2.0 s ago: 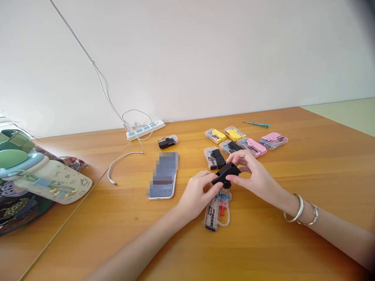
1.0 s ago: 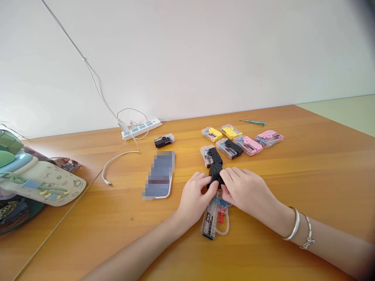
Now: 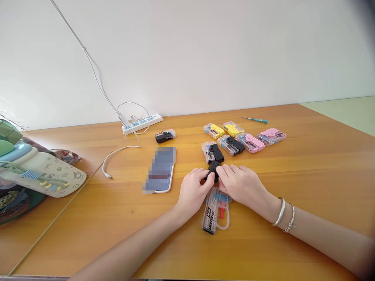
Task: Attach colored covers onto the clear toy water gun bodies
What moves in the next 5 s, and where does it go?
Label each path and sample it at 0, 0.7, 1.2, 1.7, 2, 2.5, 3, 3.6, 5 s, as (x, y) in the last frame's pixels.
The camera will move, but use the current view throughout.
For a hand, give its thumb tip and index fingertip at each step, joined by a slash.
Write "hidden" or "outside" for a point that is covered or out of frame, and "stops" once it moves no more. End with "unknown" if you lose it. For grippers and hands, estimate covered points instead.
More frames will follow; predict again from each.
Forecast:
small round black cap: hidden hidden hidden (217, 172) (219, 170) (222, 167) (225, 164) hidden (220, 169)
left hand: (212, 174)/(205, 187) (214, 175)/(218, 179) (210, 171)/(220, 177) (211, 173)/(217, 177) (213, 176)/(214, 184) (212, 177)/(211, 186) (211, 171)/(214, 177) (206, 167)/(212, 172) (212, 173)/(210, 178)
right hand: (224, 174)/(223, 177) (229, 167)/(224, 169) (226, 170)/(215, 166) (220, 174)/(219, 170) (222, 175)/(223, 176) (221, 173)/(223, 176) (231, 164)/(230, 168) (215, 177)/(214, 173) (219, 170)/(225, 176)

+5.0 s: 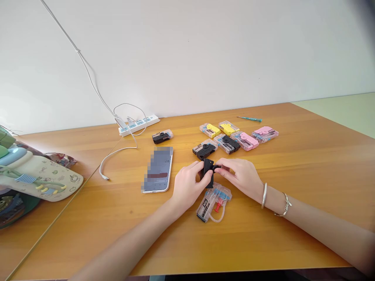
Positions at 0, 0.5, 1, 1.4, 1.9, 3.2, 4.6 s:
black plastic cover: (208, 172) (209, 171) (209, 171) (209, 171) (209, 170) (209, 156) (213, 162)
left hand: (209, 171)/(207, 176) (209, 169)/(209, 174) (209, 169)/(204, 179) (209, 169)/(205, 177) (211, 170)/(204, 179) (207, 163)/(215, 160) (212, 173)/(215, 175)
right hand: (215, 167)/(221, 173) (215, 168)/(220, 170) (213, 169)/(219, 172) (213, 170)/(217, 172) (214, 169)/(220, 175) (219, 166)/(215, 166) (214, 169)/(221, 165)

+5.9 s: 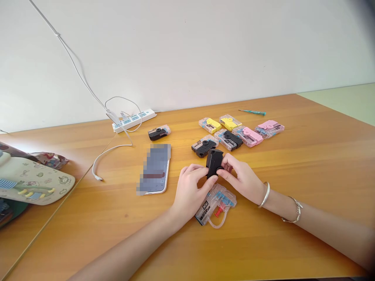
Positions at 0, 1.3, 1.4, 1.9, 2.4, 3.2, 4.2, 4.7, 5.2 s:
black plastic cover: (214, 162) (220, 153) (218, 156) (213, 174) (217, 176) (217, 175) (217, 168) (204, 159) (185, 152)
clear water gun body with black end: (216, 205) (201, 174) (197, 170) (194, 169) (197, 174) (199, 178) (209, 172) (194, 158) (180, 150)
small round black cap: hidden (215, 157) (213, 161) (208, 180) (211, 183) (211, 182) (213, 172) (197, 159) hidden
left hand: (215, 177)/(213, 183) (208, 166)/(201, 155) (203, 160)/(198, 154) (202, 159)/(200, 157) (206, 163)/(201, 167) (205, 163)/(200, 169) (201, 163)/(206, 167) (185, 149)/(188, 154) (179, 136)/(179, 141)
right hand: (217, 168)/(224, 171) (223, 156)/(225, 156) (221, 160)/(225, 157) (214, 182)/(206, 172) (214, 181)/(212, 176) (212, 179)/(214, 177) (217, 169)/(213, 169) (217, 167)/(209, 166) (214, 172)/(209, 182)

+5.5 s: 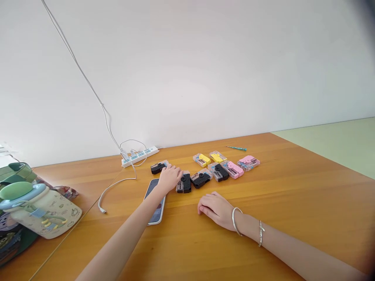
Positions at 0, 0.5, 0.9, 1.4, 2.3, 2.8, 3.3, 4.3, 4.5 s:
yellow plastic cover: (217, 158) (217, 158) (217, 158) (216, 158) (217, 172) (210, 199) (217, 192) (212, 185) (214, 186)
clear water gun body with yellow end: (220, 156) (220, 156) (220, 156) (216, 154) (212, 164) (203, 187) (209, 190) (197, 180) (198, 181)
left hand: (182, 172)/(180, 175) (183, 170)/(184, 168) (185, 166)/(188, 165) (211, 207)/(219, 206) (202, 191)/(206, 188) (197, 183)/(199, 181) (207, 189)/(205, 188) (195, 179)/(198, 177) (195, 181)/(198, 177)
right hand: (201, 205)/(202, 216) (203, 201)/(196, 187) (208, 193)/(202, 185) (220, 163)/(216, 160) (213, 173)/(212, 166) (209, 205)/(203, 188) (213, 188)/(210, 179) (212, 184)/(216, 180) (211, 188)/(215, 181)

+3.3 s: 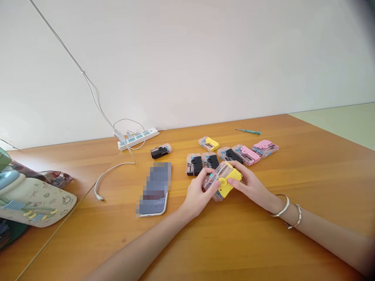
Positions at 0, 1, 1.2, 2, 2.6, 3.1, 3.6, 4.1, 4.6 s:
yellow plastic cover: (229, 182) (224, 174) (226, 176) (223, 175) (223, 183) (223, 177) (225, 177) (231, 172) (231, 172)
clear water gun body with yellow end: (218, 178) (205, 168) (206, 169) (212, 187) (212, 192) (212, 186) (213, 187) (217, 194) (220, 200)
left hand: (219, 180)/(216, 177) (204, 168)/(207, 165) (204, 170)/(207, 165) (212, 179)/(211, 165) (213, 180)/(217, 172) (211, 174)/(211, 167) (212, 174)/(211, 167) (218, 182)/(222, 179) (221, 186)/(226, 183)
right hand: (226, 179)/(222, 167) (226, 175)/(229, 169) (225, 179)/(228, 171) (231, 182)/(222, 171) (228, 184)/(217, 175) (230, 179)/(219, 165) (233, 179)/(221, 168) (236, 175)/(226, 164) (232, 175)/(225, 166)

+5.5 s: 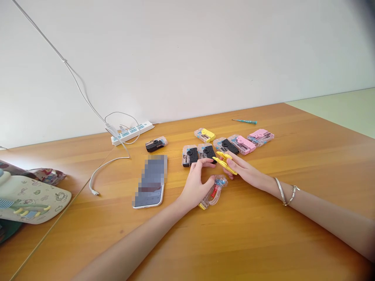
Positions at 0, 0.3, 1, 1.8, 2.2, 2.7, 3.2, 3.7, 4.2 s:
yellow plastic cover: (225, 162) (223, 170) (216, 167) (217, 166) (222, 168) (215, 163) (215, 160) (216, 161) (216, 163)
clear water gun body with yellow end: (214, 192) (214, 194) (216, 202) stops
left hand: (212, 177)/(214, 163) (215, 177)/(214, 162) (215, 171)/(210, 159) (216, 174)/(212, 160) (219, 175)/(220, 178) (215, 168)/(219, 170) (215, 169)/(220, 174) (217, 170)/(218, 180) (215, 171)/(208, 183)
right hand: (226, 159)/(222, 165) (225, 161)/(219, 168) (220, 166)/(216, 164) (222, 164)/(219, 157) (223, 163)/(222, 157) (222, 165)/(225, 157) (223, 165)/(220, 162) (220, 169)/(224, 167) (219, 173)/(224, 172)

